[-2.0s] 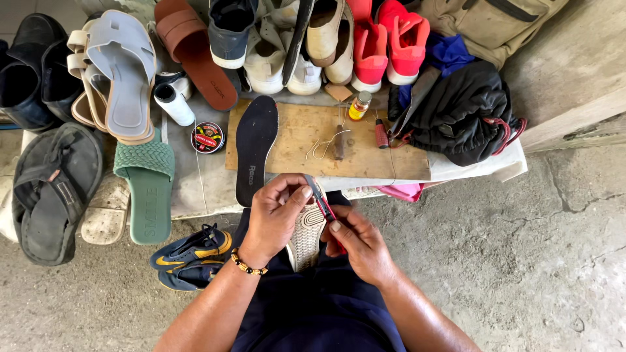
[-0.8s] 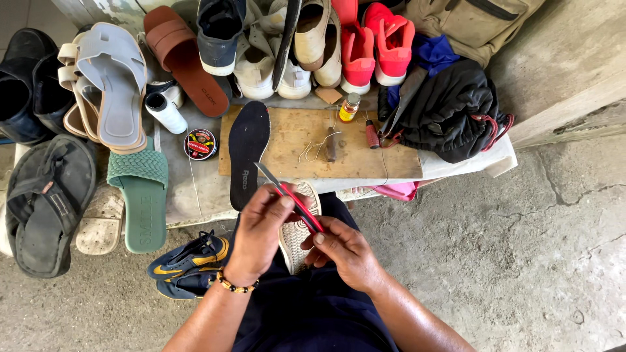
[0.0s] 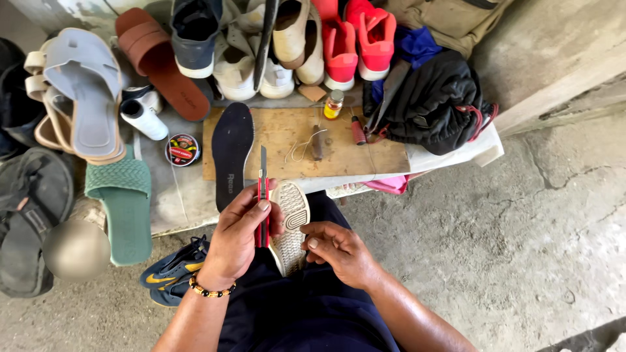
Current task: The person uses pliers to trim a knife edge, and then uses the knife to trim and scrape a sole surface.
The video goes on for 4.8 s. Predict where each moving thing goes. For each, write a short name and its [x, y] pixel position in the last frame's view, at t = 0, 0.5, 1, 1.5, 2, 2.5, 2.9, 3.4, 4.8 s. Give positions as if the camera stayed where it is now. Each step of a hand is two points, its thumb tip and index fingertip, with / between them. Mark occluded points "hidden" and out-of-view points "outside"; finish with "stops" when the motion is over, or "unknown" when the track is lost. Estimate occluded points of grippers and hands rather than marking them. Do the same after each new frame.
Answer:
red utility knife: [263, 203] [330, 158] [306, 127] [281, 136] stops
left hand: [266, 203]/[278, 184] [325, 170]/[328, 161] [297, 139]/[297, 134] [347, 136]/[346, 136] [415, 110]/[422, 108] [418, 120]/[419, 122] [414, 138]/[413, 132] [404, 140]/[400, 135] [402, 131]/[392, 129]
right hand: [311, 242]/[301, 230] [328, 219]/[322, 208] [395, 190]/[393, 179] [440, 125]/[437, 118] [443, 88]/[438, 78] [443, 114]/[449, 87] [456, 136]/[465, 119] [448, 130]/[448, 126] [431, 106]/[429, 113]

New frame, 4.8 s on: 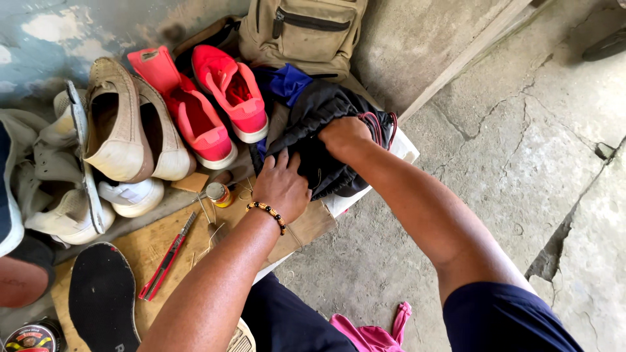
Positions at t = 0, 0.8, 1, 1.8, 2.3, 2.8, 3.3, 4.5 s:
red-handled pliers: hidden hidden hidden hidden hidden [324, 125] [283, 184] outside
black drawstring bag: [328, 135] [324, 134] [324, 135] [325, 138] [324, 135] [331, 148] [336, 131] [336, 131]
left hand: [308, 188]/[297, 185] [305, 191]/[297, 185] [301, 193]/[295, 185] [303, 195]/[296, 185] [302, 192]/[299, 182] [310, 159]/[307, 152] [301, 211]/[301, 202] outside
right hand: [329, 136]/[332, 142] [318, 145]/[312, 137] [316, 149]/[312, 138] [324, 158]/[320, 147] [318, 151]/[315, 137] [313, 139]/[313, 117] [300, 208]/[299, 192] outside

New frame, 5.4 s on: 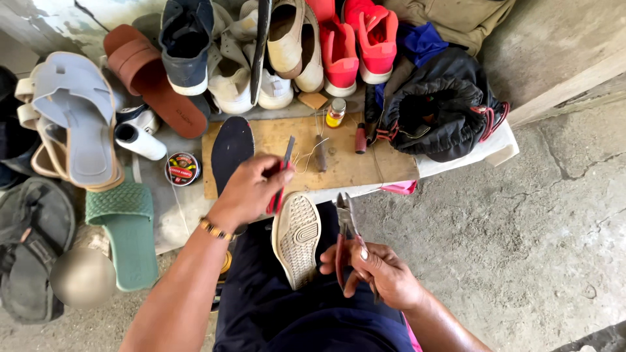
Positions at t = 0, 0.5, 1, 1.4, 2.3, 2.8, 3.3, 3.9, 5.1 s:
red utility knife: [282, 178] [291, 262] [284, 254] [299, 263] [291, 250] [288, 268] [286, 271] [285, 274] [262, 241]
red-handled pliers: [349, 238] [331, 291] [325, 274] [335, 262] [336, 231] [323, 237] [325, 236] [326, 239] [301, 214]
left hand: [291, 170]/[289, 170] [308, 259]/[313, 248] [308, 248]/[301, 256] [315, 258]/[316, 251] [293, 254]/[307, 236] [297, 275]/[311, 238] [294, 279]/[311, 241] [292, 280]/[311, 243] [270, 245]/[286, 210]
right hand: [359, 251]/[330, 256] [333, 296]/[331, 327] [313, 318]/[329, 288] [335, 296]/[337, 287] [337, 241]/[353, 272] [331, 251]/[333, 268] [336, 253]/[348, 271] [336, 257]/[359, 272] [304, 226]/[328, 247]

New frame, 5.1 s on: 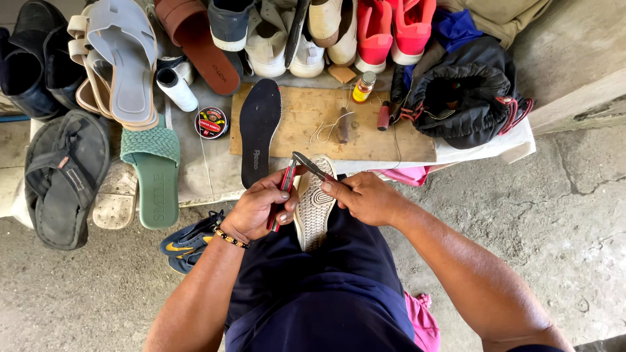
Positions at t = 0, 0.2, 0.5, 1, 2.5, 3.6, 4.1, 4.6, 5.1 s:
red utility knife: [282, 195] [282, 195] [281, 196] [279, 195] [294, 194] [290, 179] [297, 160] [309, 124] [300, 126]
red-handled pliers: [321, 174] [322, 174] [321, 175] [318, 175] [333, 177] [333, 168] [340, 166] [347, 168] [340, 168]
left hand: [288, 199]/[306, 170] [289, 199]/[308, 170] [287, 200]/[307, 171] [285, 199]/[304, 171] [291, 200]/[306, 190] [288, 183]/[299, 176] [288, 165]/[298, 168] [297, 137]/[296, 121] [310, 146]/[311, 147]
right hand: [323, 185]/[342, 210] [323, 184]/[343, 207] [324, 188]/[341, 212] [320, 186]/[336, 212] [340, 195]/[364, 212] [336, 183]/[347, 206] [345, 182]/[356, 205] [349, 184]/[372, 199] [342, 186]/[364, 192]

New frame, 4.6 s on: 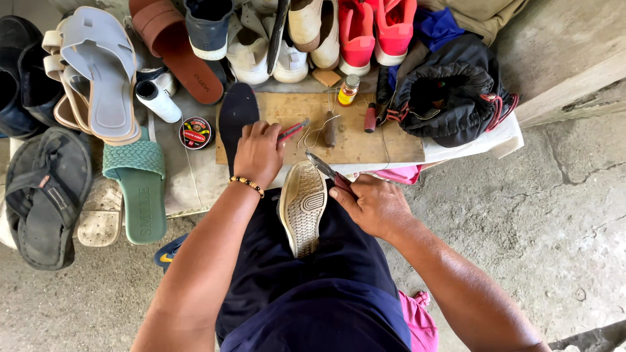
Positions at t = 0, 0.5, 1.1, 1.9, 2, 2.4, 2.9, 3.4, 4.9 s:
red-handled pliers: [333, 174] [325, 174] [324, 179] [328, 191] [328, 192] [333, 178] [317, 135] [299, 124] [304, 115]
left hand: [282, 144]/[280, 128] [295, 153]/[296, 154] [294, 158]/[293, 161] [297, 171]/[295, 173] [296, 172]/[294, 175] [291, 170]/[296, 168] [326, 166]/[319, 158] [310, 131]/[299, 134] [279, 129]/[281, 120]
right hand: [335, 191]/[359, 204] [327, 192]/[351, 197] [327, 194]/[344, 195] [329, 206]/[347, 210] [329, 207]/[348, 211] [334, 196]/[350, 218] [323, 141]/[324, 174] [305, 121]/[310, 149] [319, 118]/[325, 141]

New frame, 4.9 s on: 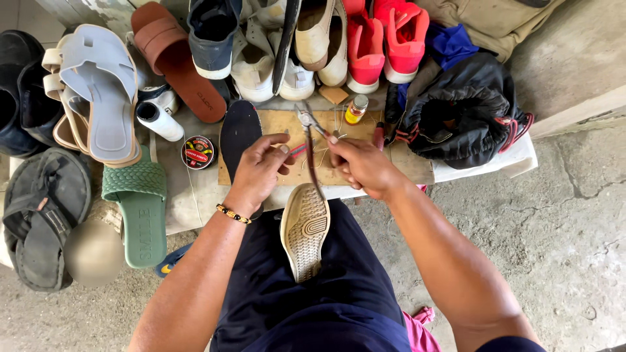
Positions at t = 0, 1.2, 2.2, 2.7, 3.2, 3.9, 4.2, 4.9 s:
red utility knife: [296, 151] [296, 151] [296, 151] [296, 151] [296, 151] [275, 164] [276, 162] [363, 230]
red-handled pliers: [314, 137] [409, 155] hidden hidden hidden hidden hidden hidden
black drawstring bag: [462, 110] [462, 110] [472, 111] [479, 113] [472, 107] [455, 115] stops
sneaker with cream patterned sole: [305, 231] [305, 231] [305, 231] [305, 231] [305, 231] [299, 233] [302, 234] [304, 260]
left hand: [287, 149]/[290, 139] [367, 180]/[357, 159] [328, 198]/[331, 178] [327, 201]/[330, 182] [315, 200]/[316, 183] [302, 225]/[279, 197] [306, 232]/[288, 207] [285, 232]/[279, 199]
right hand: [329, 140]/[335, 164] [406, 183]/[404, 197] [481, 88]/[464, 104] [494, 98]/[497, 89] [473, 118]/[470, 128] [295, 161]/[292, 154] [294, 164]/[290, 158] [357, 220]/[339, 214]

